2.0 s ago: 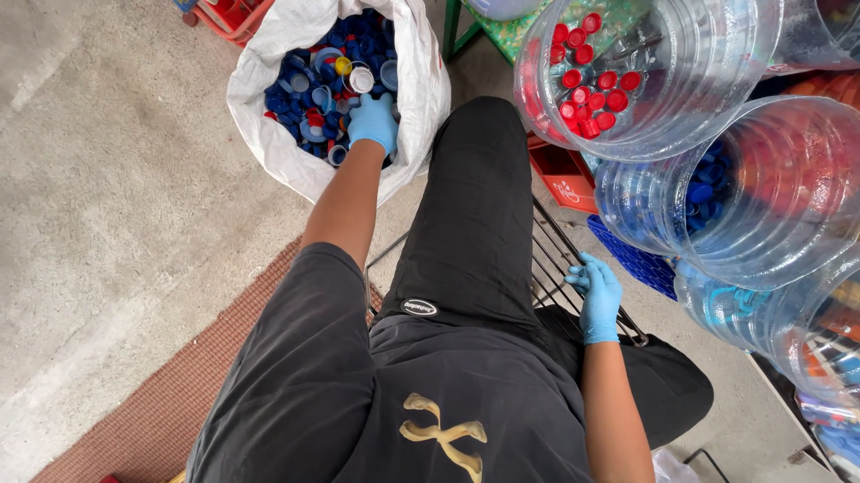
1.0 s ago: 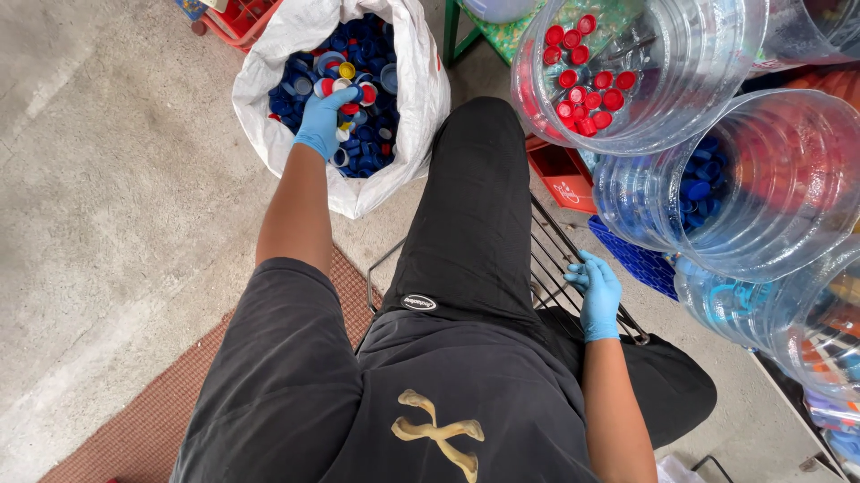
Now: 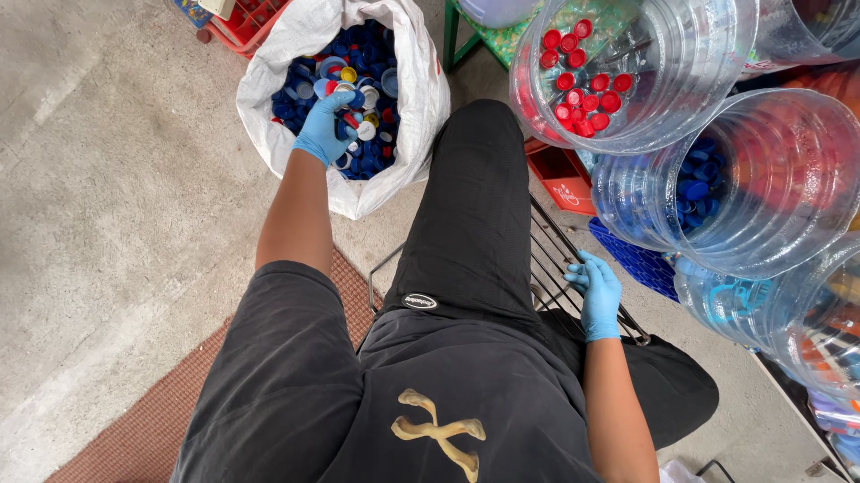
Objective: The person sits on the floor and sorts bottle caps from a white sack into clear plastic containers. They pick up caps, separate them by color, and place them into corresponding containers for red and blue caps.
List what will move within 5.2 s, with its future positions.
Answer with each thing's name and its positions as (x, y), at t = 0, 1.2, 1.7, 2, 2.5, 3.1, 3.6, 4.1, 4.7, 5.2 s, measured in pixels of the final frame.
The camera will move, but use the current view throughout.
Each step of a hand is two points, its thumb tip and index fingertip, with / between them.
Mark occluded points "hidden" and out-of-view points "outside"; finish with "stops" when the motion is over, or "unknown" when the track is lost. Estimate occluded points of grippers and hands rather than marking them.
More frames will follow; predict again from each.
handful of mixed bottle caps: (343, 107) (342, 97) (347, 95) (400, 84) hidden hidden (793, 139) (798, 167) (805, 200) (829, 182)
red bottle cap: (332, 89) (330, 78) (338, 76) (395, 59) outside hidden hidden hidden hidden hidden
cream white bottle cap: hidden hidden hidden hidden hidden hidden (821, 101) outside (851, 196) hidden
left hand: (356, 92)/(348, 96) (355, 86)/(356, 83) (354, 86)/(355, 92) (403, 72)/(389, 84) outside (672, 9)/outside (825, 120)/(804, 136) outside/(845, 196) outside/(823, 205) unknown

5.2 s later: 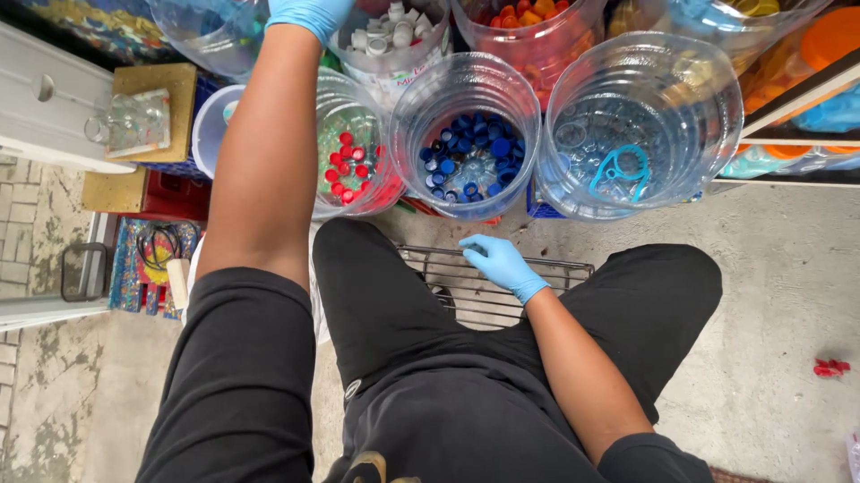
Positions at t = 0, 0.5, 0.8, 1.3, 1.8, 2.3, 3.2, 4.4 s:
handful of mixed bottle caps: (395, 116) (402, 95) (406, 83) (416, 175) (424, 252) (407, 251) hidden (486, 263)
white bottle cap: hidden hidden (412, 45) (468, 193) (529, 130) outside stops
small red bottle cap: hidden hidden (412, 82) (417, 184) (420, 267) (406, 270) hidden (481, 267)
right hand: (466, 254)/(459, 245) (465, 258)/(458, 249) (460, 256)/(452, 248) (457, 213)/(458, 193) (438, 159)/(439, 156) (454, 53)/(441, 24) (427, 43)/(436, 30) unknown

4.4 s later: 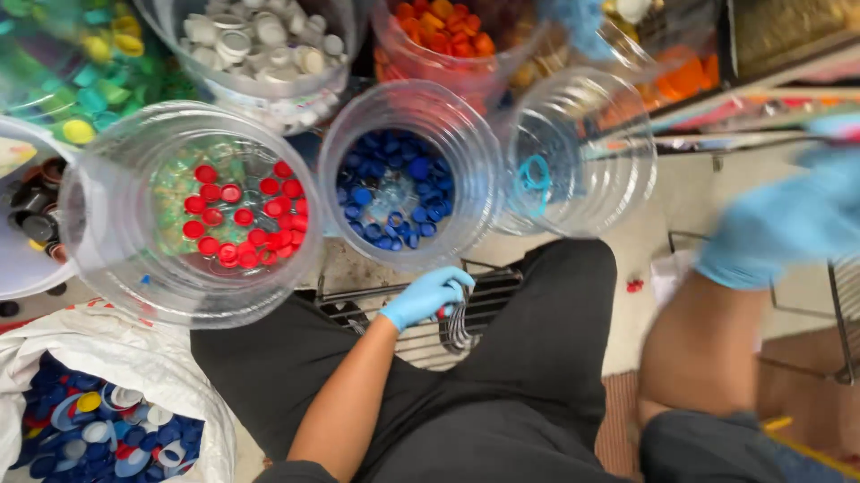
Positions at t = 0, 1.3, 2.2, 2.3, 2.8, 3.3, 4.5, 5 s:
handful of mixed bottle caps: (445, 307) (416, 297) (415, 296) (416, 294) (420, 291) (418, 295) hidden hidden
red bottle cap: hidden (533, 206) (539, 165) (540, 160) hidden hidden hidden hidden
small red bottle cap: (441, 313) (418, 296) (419, 298) (417, 296) (423, 291) (420, 291) (460, 282) (463, 299)
translucent white cap insert: hidden hidden hidden hidden hidden hidden (456, 285) (458, 305)
left hand: (454, 296)/(473, 291) (419, 263)/(429, 275) (415, 257)/(426, 272) (413, 257)/(427, 271) (417, 256)/(434, 259) (410, 258)/(428, 259) (455, 296)/(455, 278) (466, 314)/(457, 304)

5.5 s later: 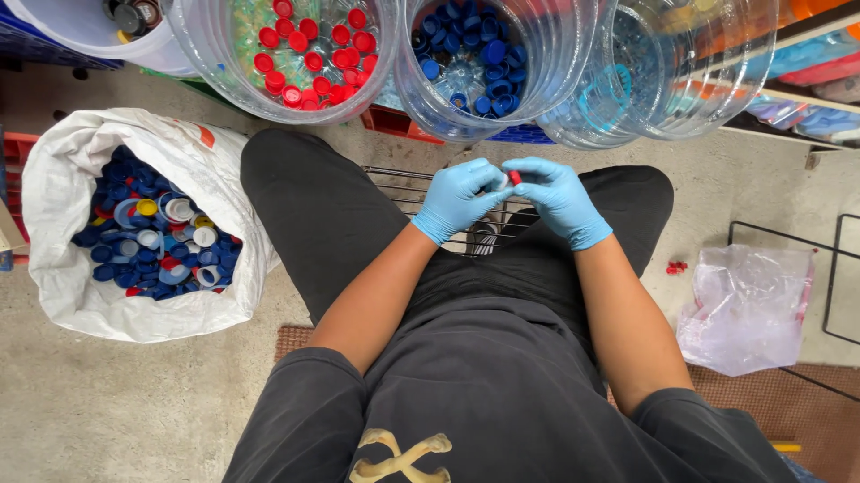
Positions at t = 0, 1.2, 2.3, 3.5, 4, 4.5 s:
translucent white cap insert: (499, 181) (464, 149) hidden hidden hidden hidden
dark blue bottle cap: hidden hidden (425, 189) (459, 181) (481, 181) hidden
black bottle cap: hidden hidden (411, 201) (441, 205) (439, 215) (410, 195)
left hand: (509, 186)/(497, 187) (471, 152)/(470, 144) (413, 140)/(439, 149) (447, 141)/(473, 143) (439, 151)/(474, 154) (391, 143)/(413, 147)
right hand: (508, 190)/(508, 164) (482, 163)/(456, 128) unknown

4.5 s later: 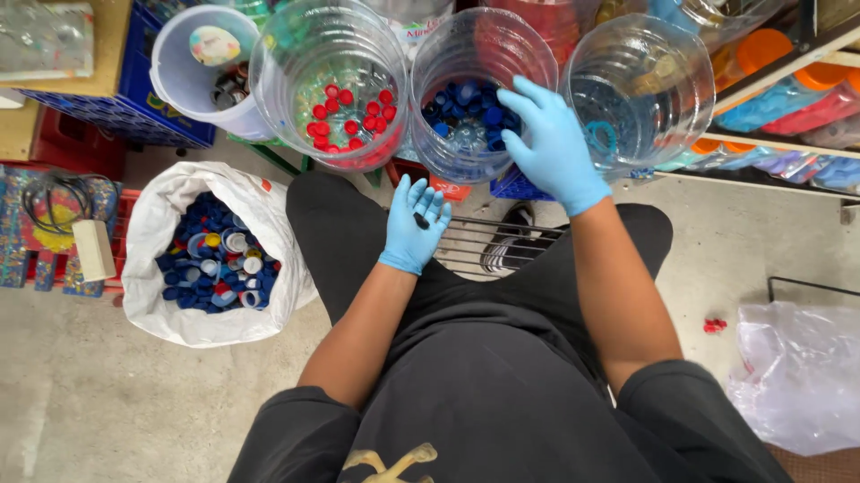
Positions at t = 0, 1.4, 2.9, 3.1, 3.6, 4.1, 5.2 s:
left hand: (405, 177)/(423, 182) (191, 20)/(183, 16) (234, 250)/(197, 245) (239, 237)/(214, 208) (253, 232)/(239, 219) (208, 230)/(195, 237) (215, 252)/(213, 262)
right hand: (505, 133)/(499, 92) (465, 218)/(458, 221) (470, 215)/(464, 217) (470, 215)/(463, 216) (470, 213)/(464, 214) (467, 209)/(461, 210) (459, 204)/(451, 204)

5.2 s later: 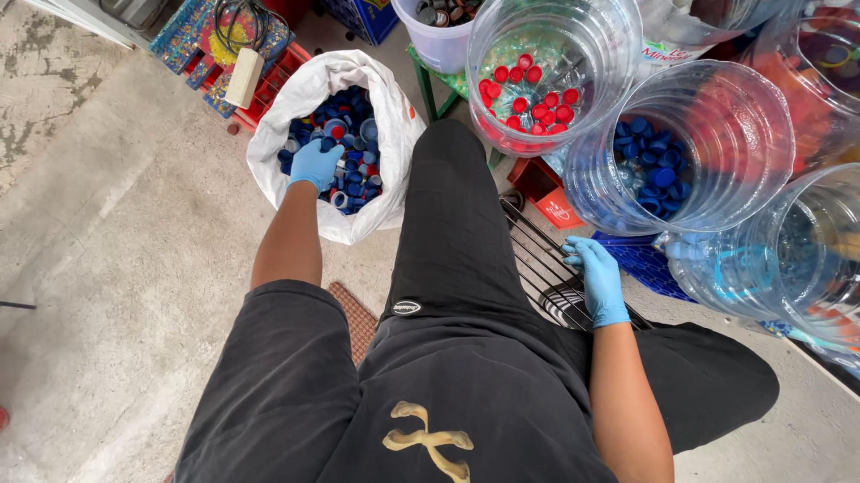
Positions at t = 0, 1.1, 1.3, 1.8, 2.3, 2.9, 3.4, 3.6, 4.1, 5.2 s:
handful of mostly blue bottle caps: (327, 145) (776, 108) (677, 145) (659, 205) (591, 255) (577, 256) (578, 255) (571, 251) (554, 258) (553, 250)
blue bottle cap: hidden hidden hidden hidden hidden (631, 255) (855, 223) hidden hidden hidden
left hand: (340, 147)/(333, 154) (761, 147)/(733, 132) (690, 170)/(679, 163) (708, 202)/(699, 201) (629, 224)/(615, 244) (609, 227)/(605, 244) (604, 225)/(606, 243) (598, 221)/(600, 236) (583, 227)/(584, 242) (577, 215)/(583, 236)
right hand: (576, 243)/(568, 237) (578, 257)/(570, 252) (573, 258)/(564, 252) (624, 251)/(623, 236) (603, 267)/(630, 238) (619, 260)/(638, 244) (821, 218)/(857, 226) (719, 212)/(772, 187) (572, 263)/(572, 240) unknown

